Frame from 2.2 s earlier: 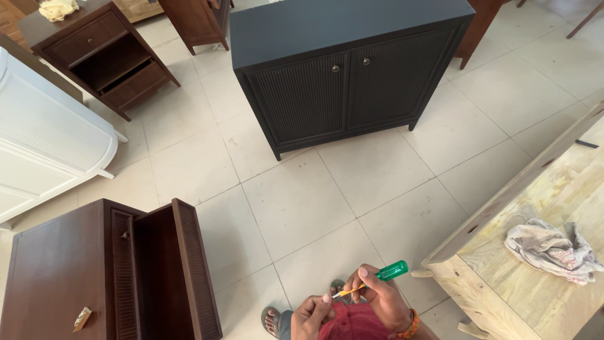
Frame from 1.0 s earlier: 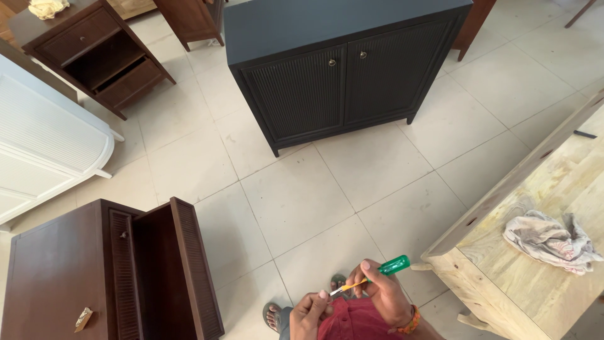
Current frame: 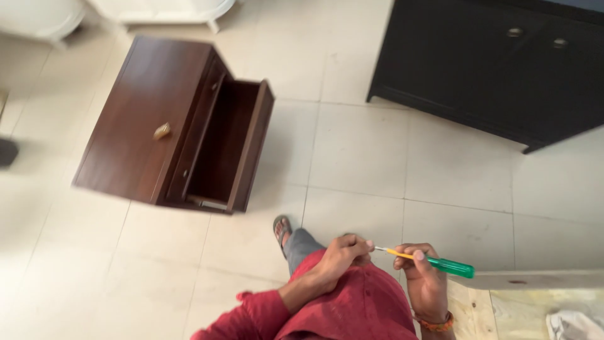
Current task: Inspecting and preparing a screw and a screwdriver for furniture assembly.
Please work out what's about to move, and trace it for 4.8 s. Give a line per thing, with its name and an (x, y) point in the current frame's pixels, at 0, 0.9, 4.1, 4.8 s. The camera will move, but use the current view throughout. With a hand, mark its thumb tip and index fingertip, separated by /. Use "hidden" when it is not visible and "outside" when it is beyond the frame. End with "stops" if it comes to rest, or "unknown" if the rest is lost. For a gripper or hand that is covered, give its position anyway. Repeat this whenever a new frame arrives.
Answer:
green-handled screwdriver with yellow shaft: (425, 261) (420, 256) (405, 306) (406, 309)
right hand: (420, 253)/(409, 252) (419, 251)/(408, 248) (418, 305)/(398, 299) (421, 310)/(394, 298)

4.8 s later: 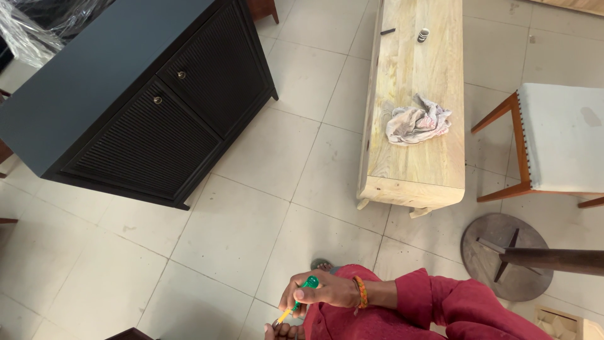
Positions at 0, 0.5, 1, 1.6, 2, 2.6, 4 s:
green-handled screwdriver with yellow shaft: (297, 301) (297, 301) (298, 304) (296, 312) (298, 313) (299, 314) (269, 307)
right hand: (296, 292)/(290, 307) (296, 292)/(293, 306) (296, 302)/(289, 310) (301, 308)/(295, 316) (301, 312)/(294, 317) (304, 319)/(298, 321) (266, 304)/(262, 307)

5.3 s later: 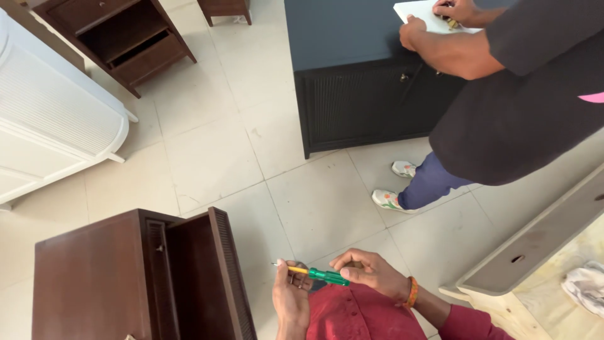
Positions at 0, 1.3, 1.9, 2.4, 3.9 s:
green-handled screwdriver with yellow shaft: (311, 273) (269, 152) (268, 144) (267, 142) (254, 167)
left hand: (279, 262)/(293, 266) (247, 142)/(254, 142) (248, 134)/(254, 135) (247, 131)/(252, 133) (233, 159)/(238, 159)
right hand: (344, 272)/(338, 269) (356, 41)/(354, 43) (355, 46)/(355, 47) (346, 39)/(345, 40) (348, 10)/(357, 1)

